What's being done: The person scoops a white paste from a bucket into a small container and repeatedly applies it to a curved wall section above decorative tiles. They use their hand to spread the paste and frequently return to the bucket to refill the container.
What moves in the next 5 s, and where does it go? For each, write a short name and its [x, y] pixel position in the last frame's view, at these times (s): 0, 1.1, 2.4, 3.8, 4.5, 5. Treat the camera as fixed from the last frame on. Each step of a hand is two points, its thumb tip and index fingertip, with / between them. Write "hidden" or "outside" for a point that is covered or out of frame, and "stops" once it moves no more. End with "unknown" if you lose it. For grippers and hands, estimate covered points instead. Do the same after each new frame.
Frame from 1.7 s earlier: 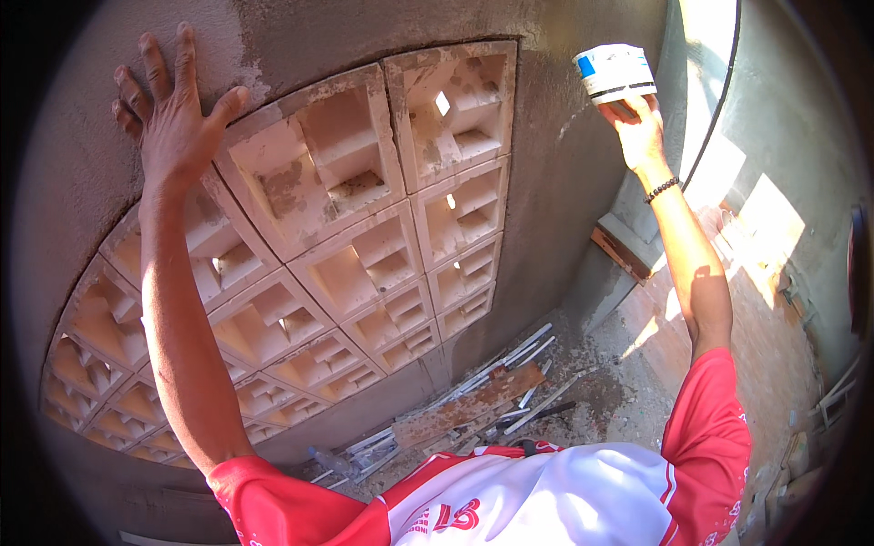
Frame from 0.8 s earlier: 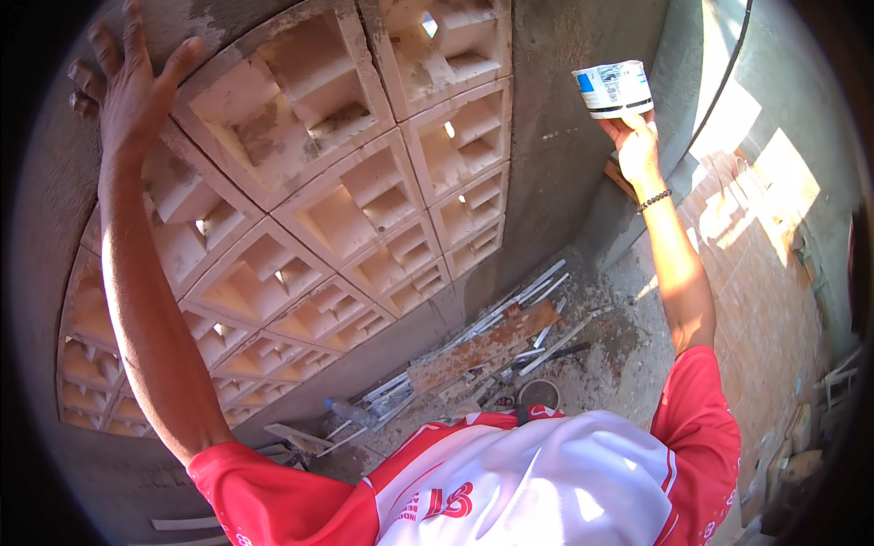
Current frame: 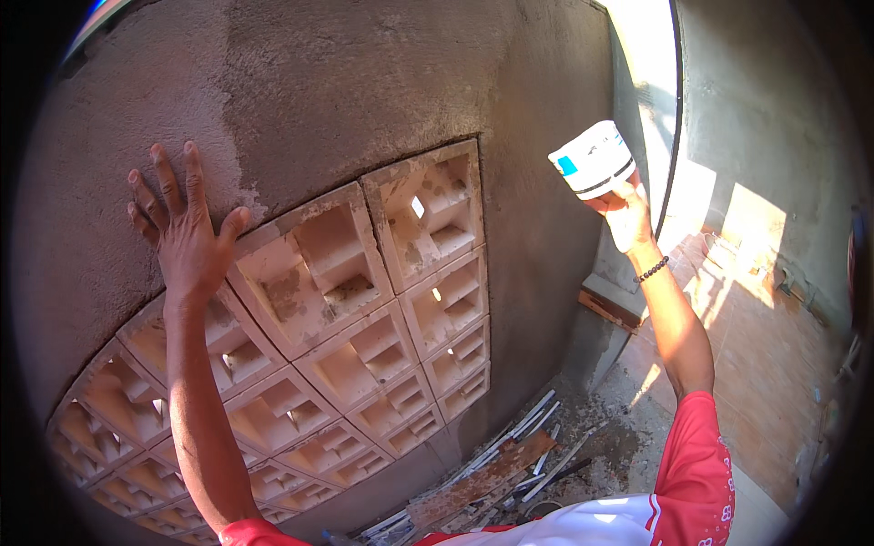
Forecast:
small white plastic container with blue label: [593, 161] [571, 110] [542, 276] outside [670, 520] outside
right hand: [616, 182]/[614, 152] [577, 112]/[598, 92] [539, 293]/[565, 257] outside [676, 529]/[681, 527] outside

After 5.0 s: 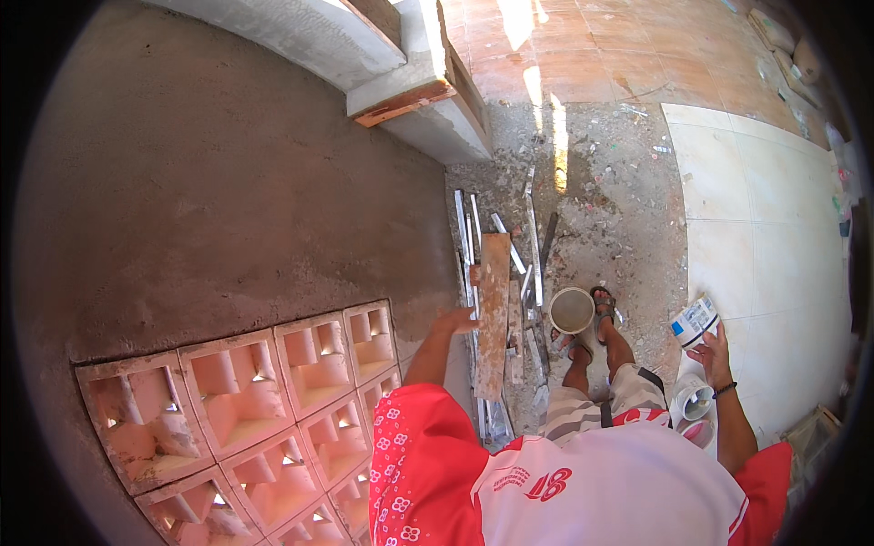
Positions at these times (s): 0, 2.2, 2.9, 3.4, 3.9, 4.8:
small white plastic container with blue label: [695, 322] [572, 314] [569, 320] [582, 310] [575, 260] [231, 354]
right hand: [707, 333]/[711, 313] [571, 315]/[589, 304] [579, 328]/[584, 316] [599, 313]/[597, 296] [603, 272]/[593, 248] [312, 464]/[253, 202]

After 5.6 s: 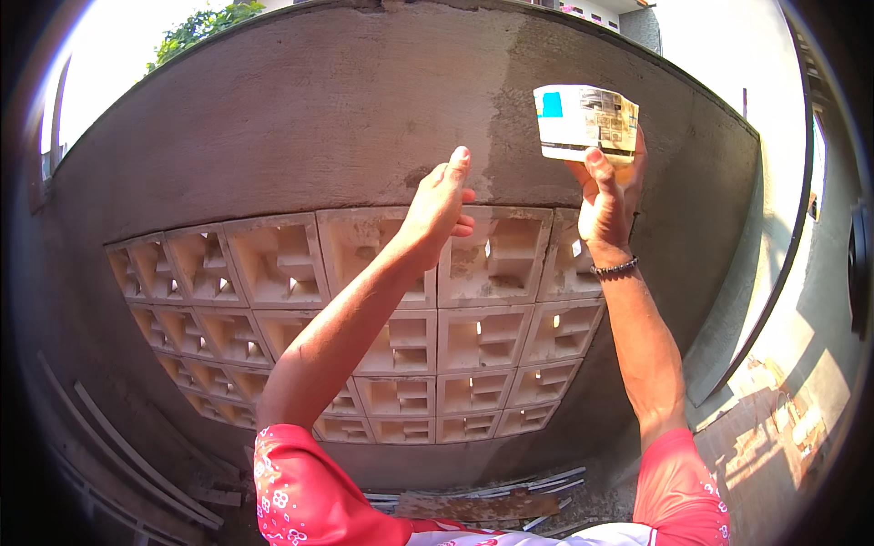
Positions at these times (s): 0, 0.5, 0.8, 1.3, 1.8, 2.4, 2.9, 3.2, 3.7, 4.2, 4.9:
small white plastic container with blue label: [587, 124] [558, 19] [634, 64] [699, 96] [660, 63] [720, 106] [725, 121] [753, 137] [751, 130] [776, 146] hidden
left hand: [464, 150]/[459, 172] [354, 212]/[349, 211] [366, 203]/[355, 190] [502, 143]/[493, 95] [534, 134]/[522, 88] [520, 149]/[510, 89] [514, 144]/[517, 87] [572, 153]/[576, 96] [640, 190]/[646, 133] [639, 187]/[652, 134] [634, 188]/[656, 138]
right hand: [595, 152]/[625, 124] [564, 2]/[606, 10] [635, 61]/[671, 71] [708, 101]/[726, 95] [677, 44]/[676, 50] [730, 108]/[740, 104] [736, 102]/[730, 108] [767, 131]/[759, 134] [745, 101]/[747, 99] [780, 130]/[775, 133] [763, 133]/[762, 135]

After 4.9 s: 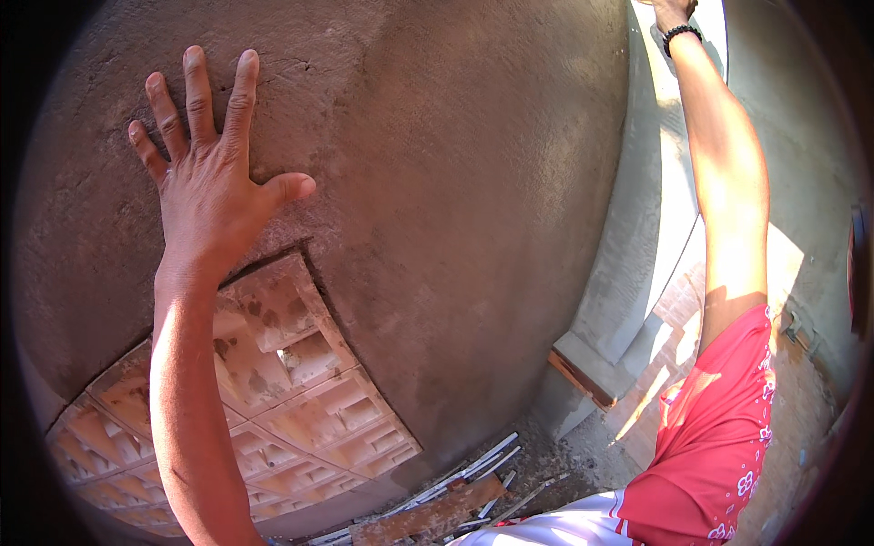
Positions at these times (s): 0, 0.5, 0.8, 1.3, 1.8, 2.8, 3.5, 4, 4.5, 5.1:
small white plastic container with blue label: hidden hidden hidden hidden [645, 376] outside outside outside outside outside
left hand: [300, 175]/[263, 56] [304, 169]/[278, 61] [312, 172]/[281, 59] unknown
right hand: outside [637, 13]/[634, 14] [647, 45]/[642, 43] [612, 115]/[633, 100] [659, 391]/[668, 372] outside outside outside outside outside

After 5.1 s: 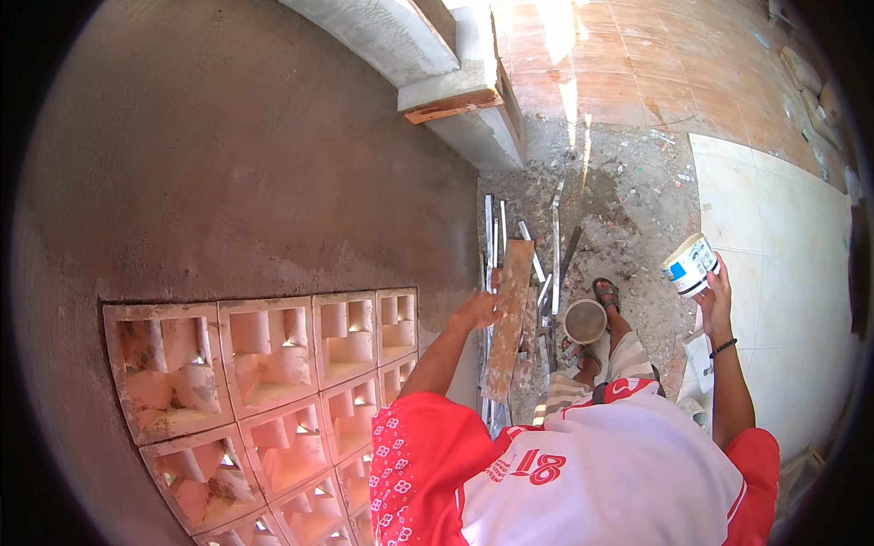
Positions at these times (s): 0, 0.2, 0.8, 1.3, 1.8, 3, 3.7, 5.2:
small white plastic container with blue label: [691, 265] [672, 258] [653, 260] [631, 271] [607, 282] [527, 304] [620, 325] [595, 316]
left hand: [500, 316]/[499, 294] [477, 280]/[470, 247] [161, 224]/[126, 210] [194, 228]/[156, 208] [551, 282]/[555, 250] [513, 302]/[506, 287] [603, 325]/[591, 307] [576, 331]/[572, 324]
right hand: [710, 271]/[710, 251] [693, 264]/[692, 241] [678, 267]/[676, 242] [660, 282]/[656, 250] [642, 306]/[640, 244] [607, 277]/[595, 258] [642, 329]/[637, 314] [595, 325]/[603, 307]

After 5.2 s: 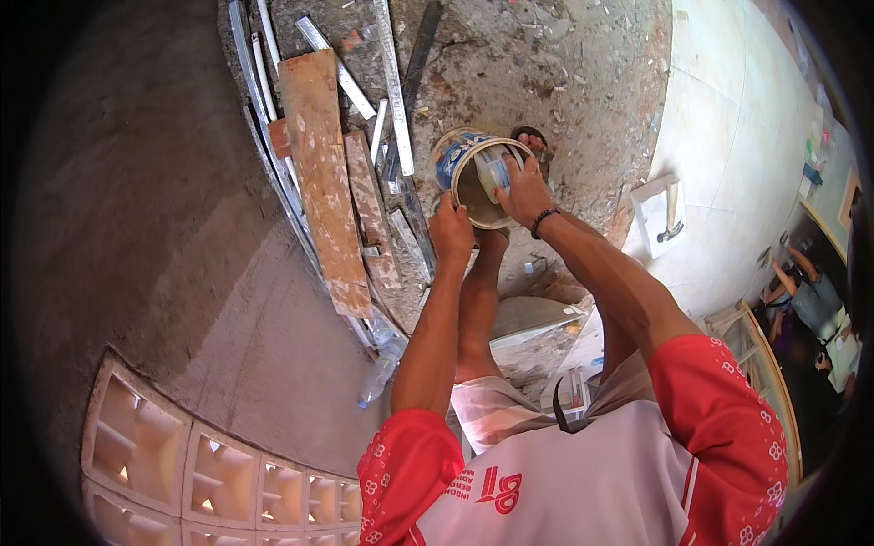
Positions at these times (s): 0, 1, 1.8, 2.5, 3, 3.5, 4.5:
small white plastic container with blue label: [494, 172] [490, 174] [532, 329] hidden hidden hidden hidden
white paint bucket with blue print: [483, 177] [487, 178] [514, 386] hidden hidden hidden hidden
left hand: [461, 208]/[450, 193] [463, 206]/[455, 195] [499, 354]/[463, 266] unknown
right hand: [498, 190]/[509, 154] [511, 184]/[509, 164] [605, 340]/[566, 270] unknown

